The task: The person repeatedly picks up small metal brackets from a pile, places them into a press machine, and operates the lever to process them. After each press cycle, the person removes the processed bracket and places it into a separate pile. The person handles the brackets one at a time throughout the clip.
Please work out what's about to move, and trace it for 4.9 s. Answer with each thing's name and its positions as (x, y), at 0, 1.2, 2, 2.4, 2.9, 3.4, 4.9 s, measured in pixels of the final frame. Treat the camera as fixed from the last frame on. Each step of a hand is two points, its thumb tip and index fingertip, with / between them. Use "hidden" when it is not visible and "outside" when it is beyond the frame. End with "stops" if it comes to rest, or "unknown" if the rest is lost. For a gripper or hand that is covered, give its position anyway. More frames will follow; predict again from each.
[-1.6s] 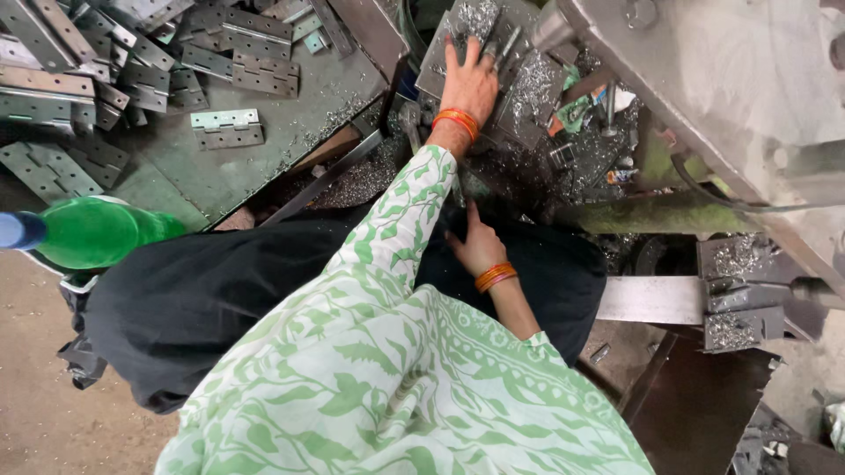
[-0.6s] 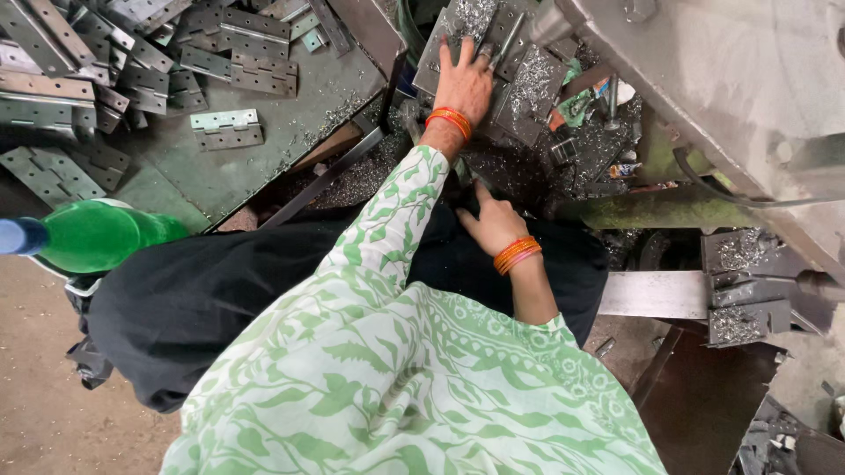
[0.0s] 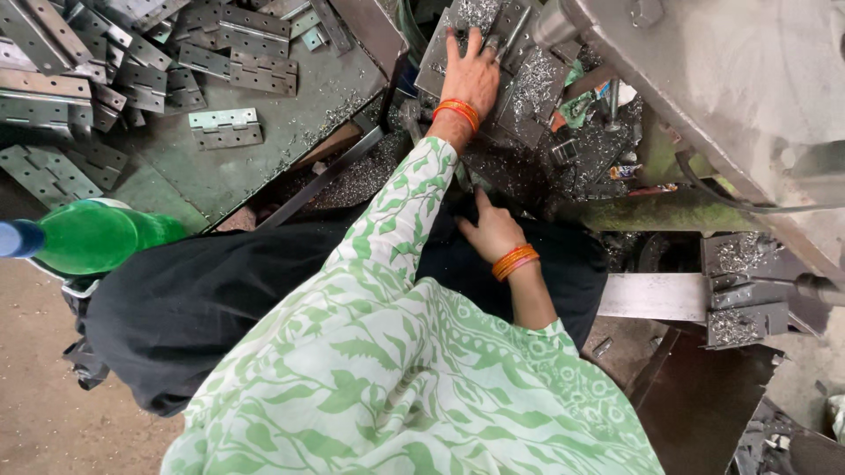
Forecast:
bent metal lever with black grip: (463, 179) (472, 179) (472, 180) (472, 180) (463, 178) (445, 202) (457, 187)
perforated steel hinge: (512, 36) (492, 96) (493, 102) (503, 101) (485, 84) (486, 80) (508, 46)
left hand: (486, 76)/(487, 64) (466, 142)/(466, 123) (458, 109)/(450, 97) (449, 91)/(440, 64) (467, 121)/(467, 104) (465, 121)/(464, 111) (485, 94)/(482, 84)
right hand: (460, 222)/(484, 186) (463, 222)/(489, 182) (511, 154)/(536, 122) (522, 128)/(532, 112) (471, 199)/(484, 170) (432, 252)/(460, 211) (446, 238)/(472, 192)

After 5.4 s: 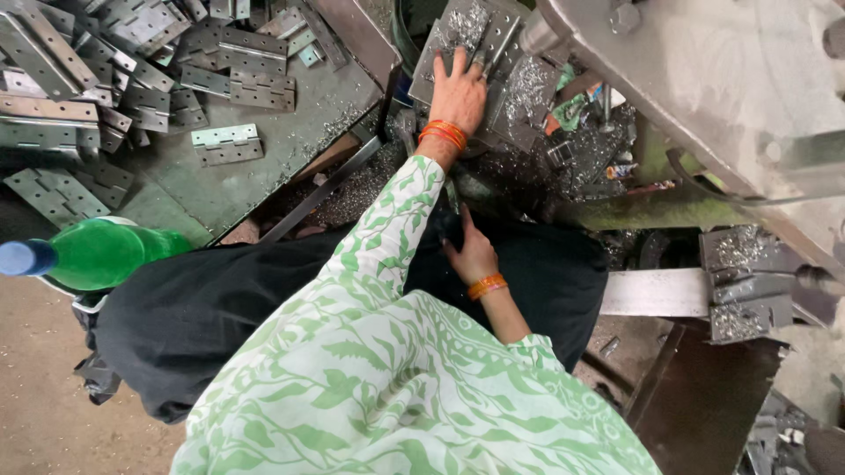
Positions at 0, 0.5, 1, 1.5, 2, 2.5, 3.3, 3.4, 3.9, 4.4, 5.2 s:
bent metal lever with black grip: (452, 195) (450, 198) (452, 194) (434, 188) (438, 188) (460, 189) (462, 189) (461, 190) (458, 201) (449, 207) (454, 199)
perforated steel hinge: (227, 144) (227, 144) (227, 144) (193, 146) (237, 120) (478, 84) (493, 87) (491, 86) (495, 86) (490, 81) (496, 65)
left hand: (478, 89)/(477, 81) (481, 84)/(479, 74) (452, 85)/(460, 61) (229, 126)/(227, 114) (249, 135)/(242, 116) (451, 102)/(483, 76) (469, 133)/(467, 123) (469, 130)/(467, 122) (471, 126)/(469, 115) (465, 124)/(467, 108) (474, 104)/(477, 91)

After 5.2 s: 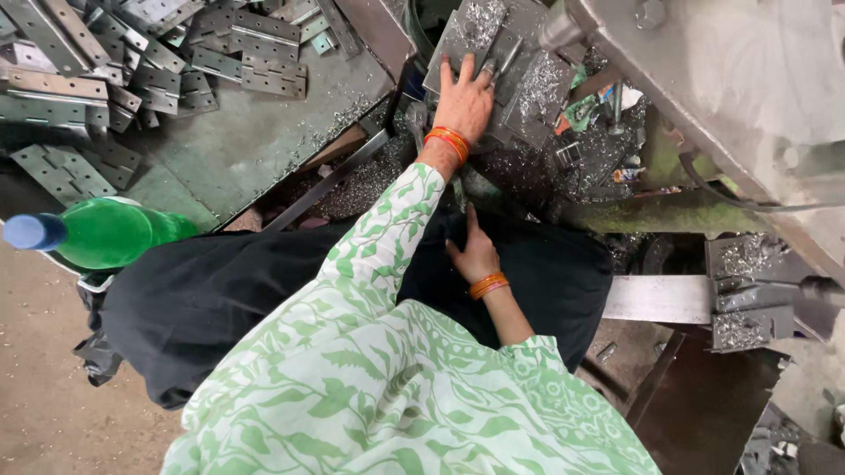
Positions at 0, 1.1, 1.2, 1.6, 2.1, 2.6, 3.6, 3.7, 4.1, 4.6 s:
perforated steel hinge: (508, 59) (518, 36) (514, 46) (509, 52) (489, 108) (481, 133) (489, 79) (491, 76) (499, 73) (506, 59)
left hand: (483, 98)/(486, 85) (489, 83)/(489, 74) (489, 86)/(488, 76) (483, 99)/(483, 89) (460, 148)/(461, 133) (472, 141)/(473, 125) (470, 118)/(470, 104) (472, 116)/(471, 103) (474, 112)/(476, 96) (477, 96)/(478, 83)
right hand: (447, 240)/(475, 201) (443, 239)/(465, 200) (443, 240)/(466, 202) (458, 231)/(481, 190) (459, 229)/(483, 188) (489, 190)/(512, 156) (462, 222)/(482, 184) (451, 236)/(475, 196) (450, 237)/(476, 196) (438, 243)/(463, 208)

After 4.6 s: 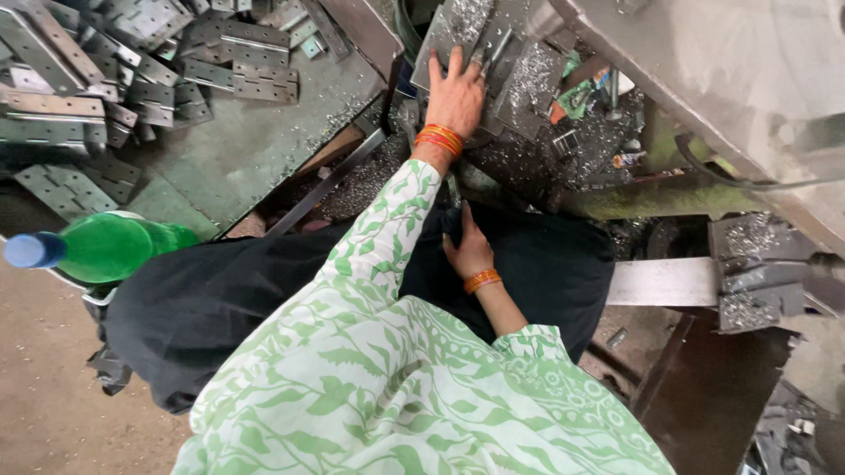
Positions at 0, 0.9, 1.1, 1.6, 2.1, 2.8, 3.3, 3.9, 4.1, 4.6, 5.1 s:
bent metal lever with black grip: (454, 193) (460, 172) (458, 180) (459, 178) (443, 190) (443, 180) (439, 177) (447, 176) (454, 175) (470, 169) (476, 180)
perforated steel hinge: (499, 51) (498, 39) (498, 38) (498, 34) (493, 18) (501, 32) stops
perforated steel hinge: (265, 83) (265, 83) (265, 83) (265, 83) (265, 83) (242, 80) (266, 95) (283, 112) (290, 90) (496, 79) (511, 94)
folded perforated steel hinge: (209, 74) (209, 74) (209, 74) (209, 74) (209, 74) (209, 74) (189, 79) (223, 110) stops
left hand: (472, 90)/(473, 77) (473, 86)/(473, 73) (475, 86)/(474, 75) (474, 84)/(475, 68) (482, 76)/(480, 59) (283, 98)/(276, 77) (261, 99)/(260, 90) (276, 119)/(276, 115) (276, 93)/(274, 83) (472, 85)/(475, 66) (475, 136)/(474, 118)
right hand: (441, 239)/(465, 202) (457, 216)/(477, 181) (452, 227)/(473, 188) (452, 225)/(474, 184) (442, 236)/(463, 194) (452, 225)/(471, 187) (451, 221)/(464, 184) (451, 220)/(465, 184) (454, 219)/(468, 184) (466, 218)/(482, 180) (465, 222)/(481, 178)

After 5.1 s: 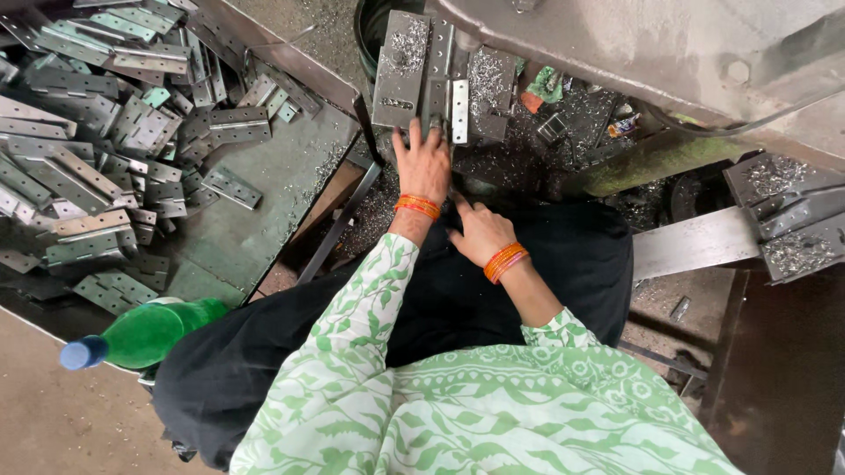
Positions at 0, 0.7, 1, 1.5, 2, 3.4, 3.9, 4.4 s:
bent metal lever with black grip: (453, 193) (444, 199) (440, 205) (447, 200) (441, 205) (440, 186) (450, 212) (450, 204)
perforated steel hinge: (450, 111) (432, 105) (430, 95) (442, 98) (443, 106) hidden hidden hidden
left hand: (442, 152)/(439, 137) (434, 142)/(431, 137) (436, 133)/(434, 131) (438, 136)/(437, 128) (436, 127)/(436, 113) unknown
right hand: (450, 234)/(457, 189) (445, 238)/(458, 191) (445, 251)/(459, 206) (454, 236)/(467, 199) (447, 253)/(460, 208) (445, 239)/(458, 190) (452, 260)/(466, 213) (456, 255)/(471, 209)

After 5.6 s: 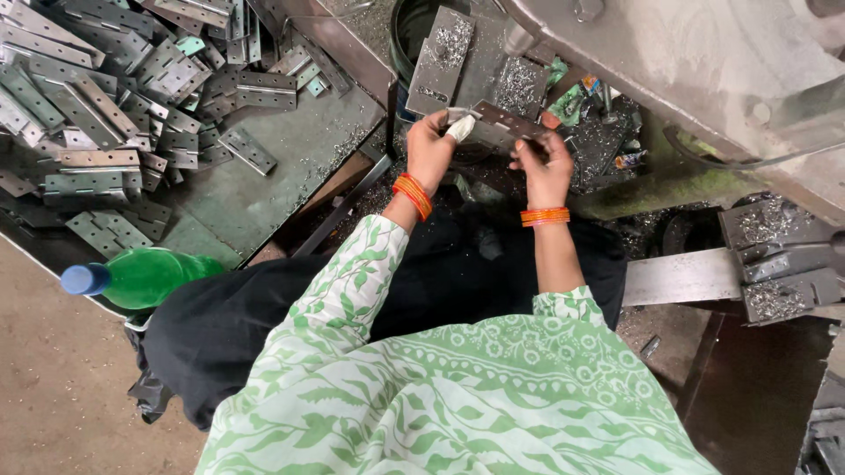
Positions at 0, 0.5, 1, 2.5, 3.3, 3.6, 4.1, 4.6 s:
bent metal lever with black grip: (465, 189) (465, 189) (458, 201) (446, 209) (449, 205) (453, 197) (440, 195) (439, 194)
perforated steel hinge: (504, 129) (469, 108) (473, 95) (476, 68) (482, 52) (475, 62) stops
folded perforated steel hinge: (247, 150) (247, 150) (247, 150) (247, 150) (247, 150) (247, 150) (224, 149) (290, 142)
left hand: (465, 126)/(465, 112) (463, 142)/(457, 124) (461, 128)/(460, 117) (462, 106)/(462, 97) (467, 97)/(466, 88) (414, 99)/(410, 81) (265, 162)/(239, 152) (298, 168)/(289, 147)
right hand: (519, 142)/(529, 129) (475, 158)/(473, 135) (453, 246)/(471, 208) (443, 254)/(462, 214) (447, 253)/(464, 213) (452, 242)/(467, 203) (450, 237)/(463, 199) (449, 233)/(462, 197)

